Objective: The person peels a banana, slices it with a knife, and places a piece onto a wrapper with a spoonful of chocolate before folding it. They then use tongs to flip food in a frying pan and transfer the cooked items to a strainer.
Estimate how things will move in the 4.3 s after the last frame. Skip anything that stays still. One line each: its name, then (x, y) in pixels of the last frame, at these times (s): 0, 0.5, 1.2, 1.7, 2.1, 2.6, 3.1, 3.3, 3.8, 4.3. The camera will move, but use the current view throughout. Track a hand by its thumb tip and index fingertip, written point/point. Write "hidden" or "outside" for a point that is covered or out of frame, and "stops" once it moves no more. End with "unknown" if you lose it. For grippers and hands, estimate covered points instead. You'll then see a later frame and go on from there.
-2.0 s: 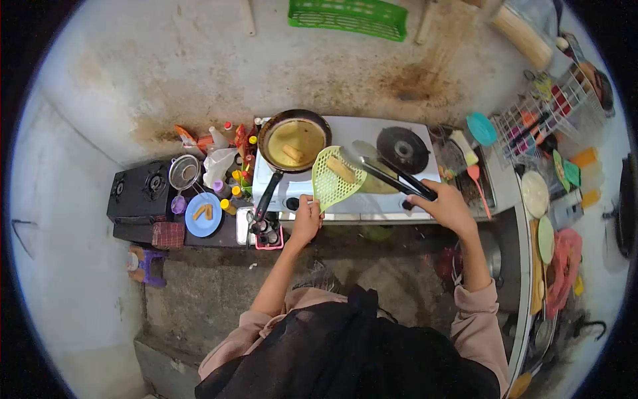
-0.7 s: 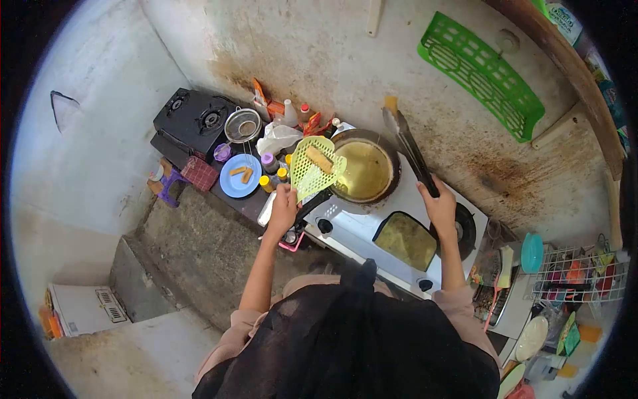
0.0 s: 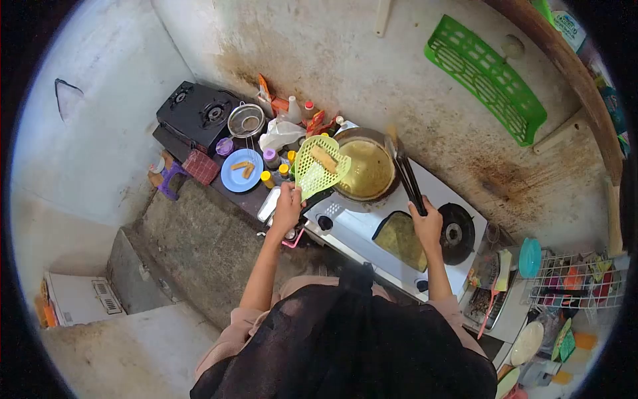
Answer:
light green plastic strainer: (320, 166) (329, 167) (336, 165) (344, 164) (345, 163) (348, 167) (413, 210) (455, 255) (493, 338) (497, 315)
black-handled metal tongs: (406, 174) (396, 192) (409, 186) (408, 193) (410, 192) (405, 197) (455, 246) (480, 292) (484, 358) (497, 351)
fried spring roll: (324, 159) (335, 160) (341, 158) (348, 158) (349, 159) (353, 161) (420, 206) (460, 252) (496, 337) (501, 313)
fried spring roll: (392, 135) (380, 156) (395, 145) (396, 154) (398, 151) (393, 157) (464, 209) (497, 257) (498, 335) (511, 321)
left hand: (299, 189)/(296, 189) (307, 186)/(305, 187) (314, 185)/(310, 185) (321, 183)/(316, 183) (321, 181)/(317, 182) (324, 181)/(320, 182) (378, 213)/(374, 213) (421, 247)/(416, 245) (468, 326)/(465, 323) (473, 311)/(469, 310)
right hand: (409, 205)/(420, 197) (402, 215)/(414, 207) (410, 215)/(422, 211) (410, 220)/(421, 214) (410, 219)/(421, 214) (406, 220)/(417, 217) (445, 273)/(443, 270) (464, 319)/(465, 313) (467, 375)/(476, 371) (482, 365)/(488, 363)

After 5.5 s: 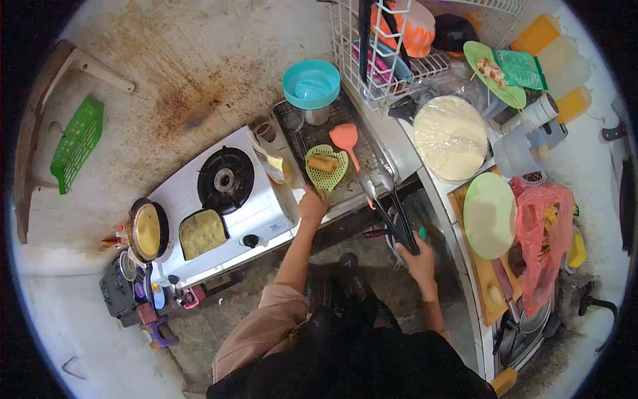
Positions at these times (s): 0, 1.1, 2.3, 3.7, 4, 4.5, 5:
black-handled metal tongs: (391, 209) (226, 215) (217, 193) stops
large kitchen knife: (502, 279) (502, 279) (502, 279) (501, 279) (496, 312) (468, 321) (467, 318)
left hand: (323, 190)/(309, 189) (242, 286)/(246, 295) (259, 271)/(252, 273) (497, 306)/(506, 295) (509, 283)/(509, 284) (510, 270)/(515, 275) (507, 275)/(516, 283)
right hand: (398, 246)/(412, 232) (241, 240)/(256, 205) (286, 296)/(288, 286) (505, 308)/(513, 302) (492, 356)/(497, 350) (467, 362)/(482, 354) (468, 360)/(482, 352)

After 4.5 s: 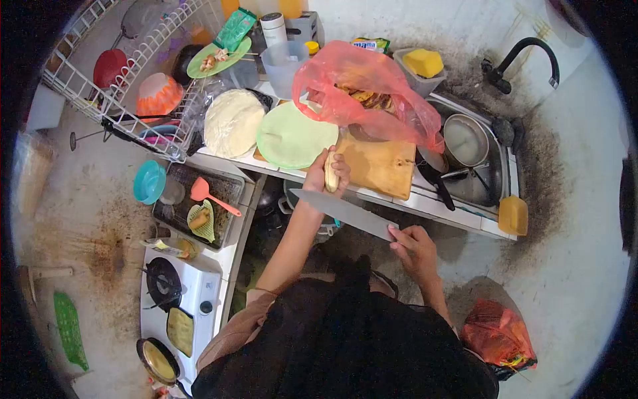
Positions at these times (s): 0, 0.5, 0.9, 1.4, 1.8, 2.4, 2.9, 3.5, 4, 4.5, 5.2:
large kitchen knife: (354, 216) (342, 216) (346, 211) (343, 203) (333, 193) (322, 169) (340, 146) (387, 121) (420, 108) (439, 110) (388, 109)
peeled banana: (331, 172) (328, 178) (332, 179) (330, 180) (324, 177) (322, 169) (340, 164) (364, 148) (379, 142) (375, 147) (388, 150)
left hand: (326, 148)/(335, 146) (324, 154)/(332, 150) (331, 157)/(337, 151) (329, 157)/(335, 155) (327, 156)/(333, 151) (328, 148)/(339, 145) (341, 154)/(356, 148) (349, 152)/(362, 153) (370, 159)/(365, 150) (355, 144)/(353, 139) (365, 139)/(374, 138)
right hand: (390, 247)/(390, 228) (387, 245)/(386, 226) (390, 241)/(390, 225) (386, 235)/(386, 218) (380, 229)/(380, 211) (374, 212)/(375, 195) (379, 199)/(382, 186) (406, 175)/(407, 158) (432, 164)/(433, 146) (448, 174)/(452, 158) (392, 173)/(390, 158)

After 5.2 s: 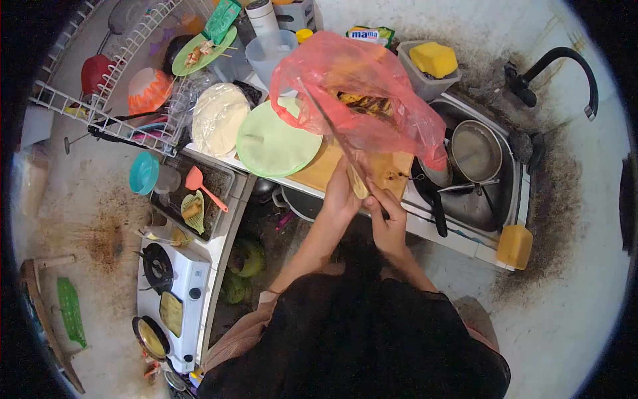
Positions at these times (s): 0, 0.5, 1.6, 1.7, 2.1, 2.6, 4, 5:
large kitchen knife: (341, 145) (324, 214) (315, 201) (315, 194) (317, 166) (263, 152) (295, 115) (364, 179)
peeled banana: (357, 182) (322, 179) (330, 198) (333, 199) (342, 199) (291, 175) (265, 134) (276, 137)
left hand: (346, 152)/(356, 152) (302, 153)/(310, 147) (314, 165)/(322, 168) (318, 167)/(326, 170) (329, 167)/(337, 173) (271, 156)/(285, 144) (271, 134)/(273, 130) (362, 162)/(368, 150)
right hand: (369, 199)/(370, 180) (369, 243)/(367, 226) (363, 234)/(360, 217) (363, 231)/(360, 214) (362, 214)/(359, 196) (302, 187)/(298, 170) (324, 163)/(329, 143) (396, 189)/(392, 176)

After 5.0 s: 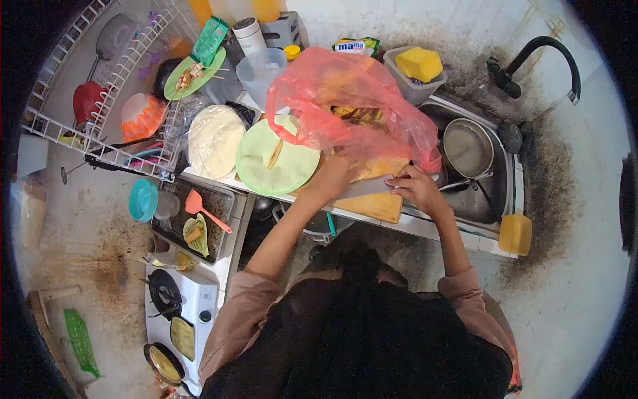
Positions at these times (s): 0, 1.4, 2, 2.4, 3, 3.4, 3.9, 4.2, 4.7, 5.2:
plastic bag of chocolate: (349, 155) (347, 144) (337, 194) (294, 174) (265, 159) (261, 159) (260, 154) (267, 155) (268, 148) (277, 146)
left hand: (362, 172)/(366, 160) (344, 159)/(351, 122) (365, 216)/(349, 187) (247, 200)/(257, 210) (241, 183)/(249, 186) (240, 184)/(245, 189) (232, 179)/(228, 181) (243, 178)/(239, 165) (246, 179)/(244, 165) (258, 170)/(246, 151)
right hand: (396, 194)/(391, 183) (376, 145)/(370, 137) (330, 185)/(327, 172) (284, 155)/(281, 165) (259, 166)/(270, 160) (256, 166)/(268, 157) (255, 160)/(264, 153) (262, 162)/(270, 154) (262, 154)/(272, 147) (269, 149)/(283, 132)

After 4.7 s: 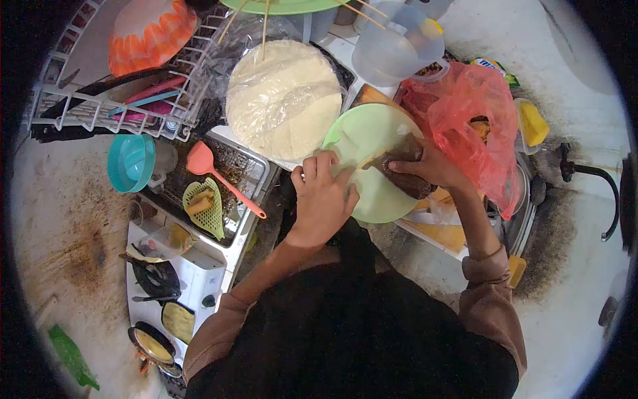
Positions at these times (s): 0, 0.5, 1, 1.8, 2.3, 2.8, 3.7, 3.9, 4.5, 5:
plastic bag of chocolate: (405, 167) (411, 164) (416, 165) (430, 159) (431, 156) (447, 164) (431, 174) (447, 182) (457, 213) (475, 210)
left hand: (352, 190)/(352, 168) (376, 186)/(365, 152) (383, 181)/(384, 148) (382, 183)/(384, 151) (381, 183)/(383, 152) (385, 185)/(383, 149) (385, 199)/(381, 157) (387, 201)/(381, 158) (440, 248)/(432, 212) (470, 221)/(472, 201)
right hand: (391, 167)/(389, 150) (399, 162)/(403, 134) (404, 164)/(409, 133) (416, 158)/(426, 127) (417, 151)/(431, 123) (437, 156)/(449, 138) (419, 167)/(428, 154) (434, 180)/(446, 162) (468, 201)/(464, 186) (486, 213)/(483, 209)

